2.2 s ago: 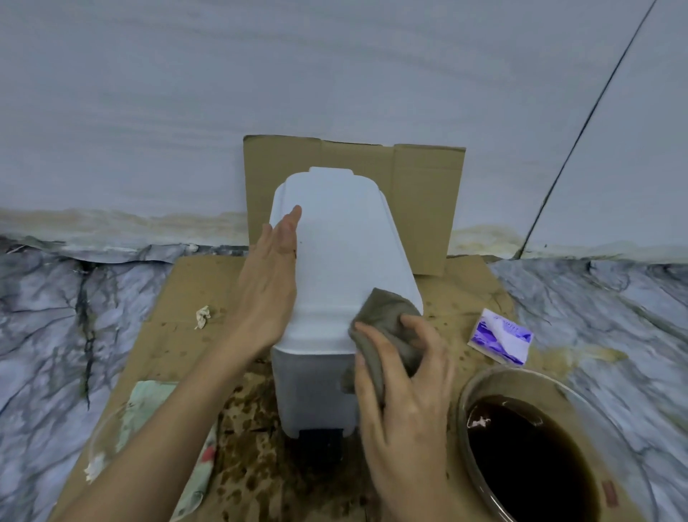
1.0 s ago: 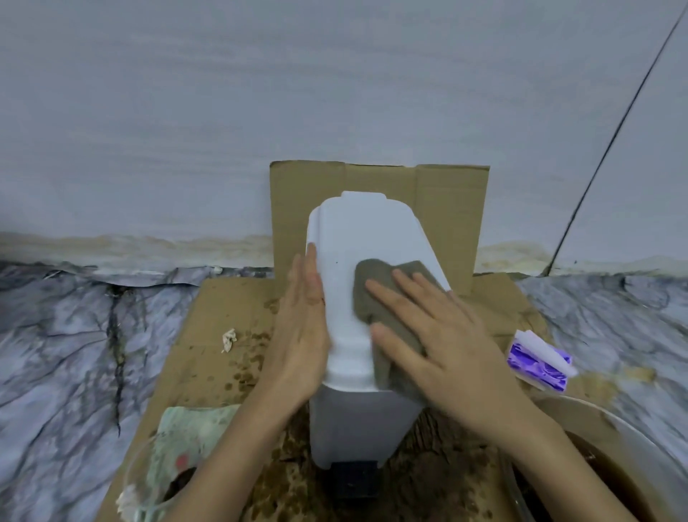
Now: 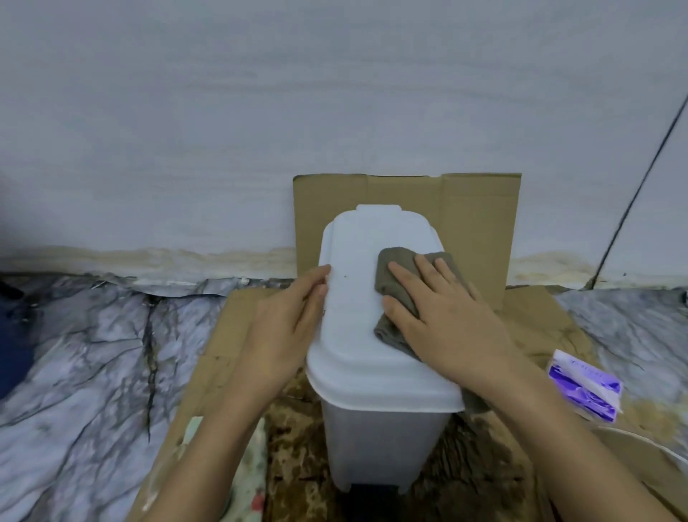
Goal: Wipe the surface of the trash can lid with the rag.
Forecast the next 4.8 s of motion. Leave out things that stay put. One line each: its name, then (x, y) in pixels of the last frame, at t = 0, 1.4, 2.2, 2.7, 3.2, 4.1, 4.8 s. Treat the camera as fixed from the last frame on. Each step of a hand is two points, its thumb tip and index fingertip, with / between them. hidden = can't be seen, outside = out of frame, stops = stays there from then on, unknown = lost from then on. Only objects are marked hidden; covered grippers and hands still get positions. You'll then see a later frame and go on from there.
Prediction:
grey pedal trash can with white lid: (382, 344) (383, 351) (388, 347) (389, 348) (390, 348) (387, 351) (322, 329)
olive-grey rag: (414, 296) (448, 321) (420, 353) (474, 331) (464, 406) (458, 403) (388, 316)
left hand: (322, 290)/(331, 267) (335, 293)/(358, 270) (336, 295)/(362, 276) (328, 292)/(334, 267) (328, 294)/(354, 278) (328, 293)/(355, 278) (346, 263)/(338, 232)
right hand: (385, 296)/(389, 255) (427, 289)/(407, 273) (335, 343)/(351, 314) (458, 286)/(444, 267) (436, 374)/(481, 333) (453, 369)/(472, 329) (378, 291)/(358, 289)

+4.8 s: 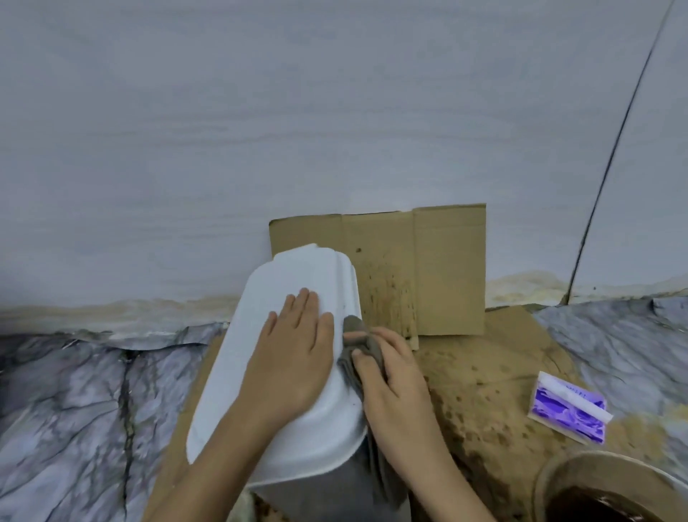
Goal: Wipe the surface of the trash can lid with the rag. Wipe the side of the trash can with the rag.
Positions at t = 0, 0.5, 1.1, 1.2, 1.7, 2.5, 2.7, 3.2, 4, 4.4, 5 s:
grey pedal trash can with white lid: (301, 387) (263, 386) (276, 389) (278, 389) (269, 418) (287, 408) (288, 394) (291, 403) (292, 404) (295, 403) (316, 397)
olive-grey rag: (363, 371) (315, 334) (306, 267) (303, 282) (304, 351) (307, 336) (338, 353) (305, 431) (306, 449) (347, 451) (376, 512)
left hand: (321, 317)/(312, 284) (283, 325)/(277, 290) (283, 326)/(279, 290) (277, 326)/(275, 292) (269, 326)/(263, 295) (273, 350)/(261, 294) (268, 355)/(254, 298) (270, 352)/(258, 294) (278, 343)/(264, 292) (284, 342)/(267, 292) (308, 339)/(291, 287)
right hand: (352, 347)/(332, 345) (302, 347)/(292, 320) (302, 254)/(285, 259) (301, 276)/(285, 274) (292, 327)/(284, 302) (313, 302)/(294, 286) (345, 323)/(331, 318) (309, 388)/(315, 357) (314, 396)/(311, 356) (343, 399)/(347, 377) (398, 478)/(387, 461)

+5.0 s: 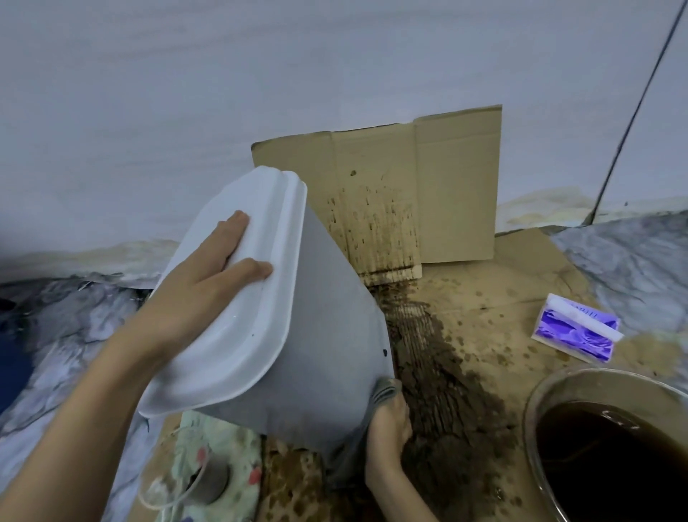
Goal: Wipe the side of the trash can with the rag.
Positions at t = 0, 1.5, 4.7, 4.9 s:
grey pedal trash can with white lid: (282, 321) (282, 318) (263, 320) (276, 326)
olive-grey rag: (368, 425) (357, 324) (362, 429) (337, 386)
left hand: (267, 259)/(248, 203) (294, 229)/(294, 202) (218, 239)/(226, 213) (236, 235)/(242, 207)
right hand: (390, 396)/(381, 382) (379, 287)/(361, 257) (381, 362)/(383, 355) (351, 321)/(341, 315)

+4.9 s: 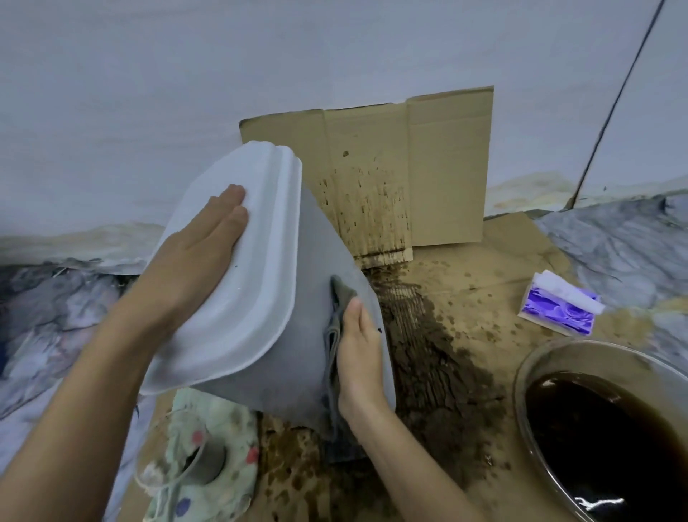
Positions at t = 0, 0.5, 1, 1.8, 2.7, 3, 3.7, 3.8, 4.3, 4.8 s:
grey pedal trash can with white lid: (279, 299) (342, 299) (345, 308) (355, 269) (353, 267) (350, 266) (349, 267) (349, 269) stops
olive-grey rag: (339, 361) (426, 294) (419, 234) (392, 278) (373, 239) (380, 254) (412, 200) (427, 199) (362, 202) (370, 182)
left hand: (239, 204)/(242, 178) (375, 192)/(367, 175) (294, 251)/(320, 234) (319, 133)/(332, 143) (323, 131)/(322, 158) (322, 131)/(317, 159) (322, 135)/(326, 159) (319, 136)/(331, 153) (287, 134)/(328, 143) (283, 135)/(323, 140)
right hand: (353, 295)/(339, 292) (448, 266)/(410, 278) (430, 172)/(398, 180) (372, 308)/(365, 270) (339, 260)/(345, 208) (388, 274)/(367, 248) (429, 242)/(403, 192) (436, 205)/(416, 163) (358, 142)/(326, 104) (332, 126)/(332, 151)

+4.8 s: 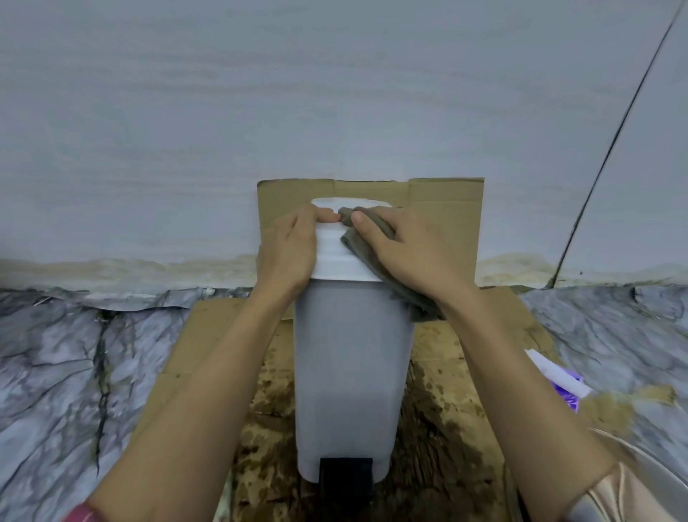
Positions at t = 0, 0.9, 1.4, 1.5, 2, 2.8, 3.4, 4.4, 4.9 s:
olive-grey rag: (382, 258) (383, 308) (341, 351) (370, 307) (379, 265) (338, 320) (401, 348) (347, 444) (367, 396)
left hand: (309, 211)/(342, 217) (326, 202)/(349, 210) (331, 202)/(349, 213) (329, 203)/(347, 213) (322, 204)/(350, 216) (336, 206)/(337, 220) (328, 204)/(336, 215) (330, 210)/(344, 220) (327, 210)/(338, 222)
right hand: (355, 210)/(349, 227) (344, 322)/(375, 277) (347, 372)/(329, 346) (375, 318)/(371, 290) (377, 292)/(356, 262) (311, 355)/(307, 314) (387, 344)/(408, 301) (347, 472)/(331, 454) (376, 417)/(363, 399)

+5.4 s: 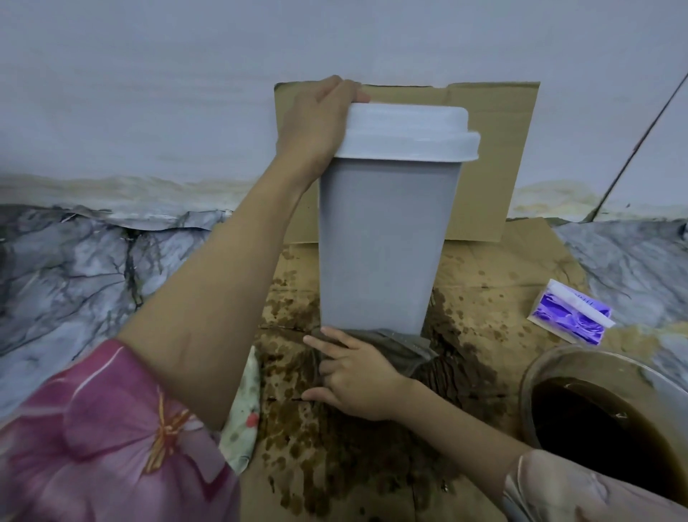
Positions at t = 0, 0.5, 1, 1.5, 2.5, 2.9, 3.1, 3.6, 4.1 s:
grey pedal trash can with white lid: (387, 235) (389, 232) (386, 239) (385, 238) (381, 259) (374, 256) (373, 256) (374, 231) (370, 241)
olive-grey rag: (387, 350) (376, 277) (386, 361) (378, 266) (455, 184) (402, 229) (400, 231) (442, 170) (423, 194)
left hand: (359, 98)/(363, 124) (354, 91)/(370, 117) (361, 94)/(360, 118) (360, 89)/(373, 104) (338, 202)/(361, 195) (325, 221)/(346, 220) (311, 156)/(302, 158) (377, 170)/(338, 151) (291, 137)/(265, 142)
right hand: (306, 393)/(337, 385) (353, 311)/(353, 270) (386, 362)/(381, 365) (355, 292)/(352, 254) (428, 81)/(410, 77) (470, 214)/(483, 179) (437, 252)/(456, 225) (467, 162)/(477, 147) (446, 209)/(499, 201)

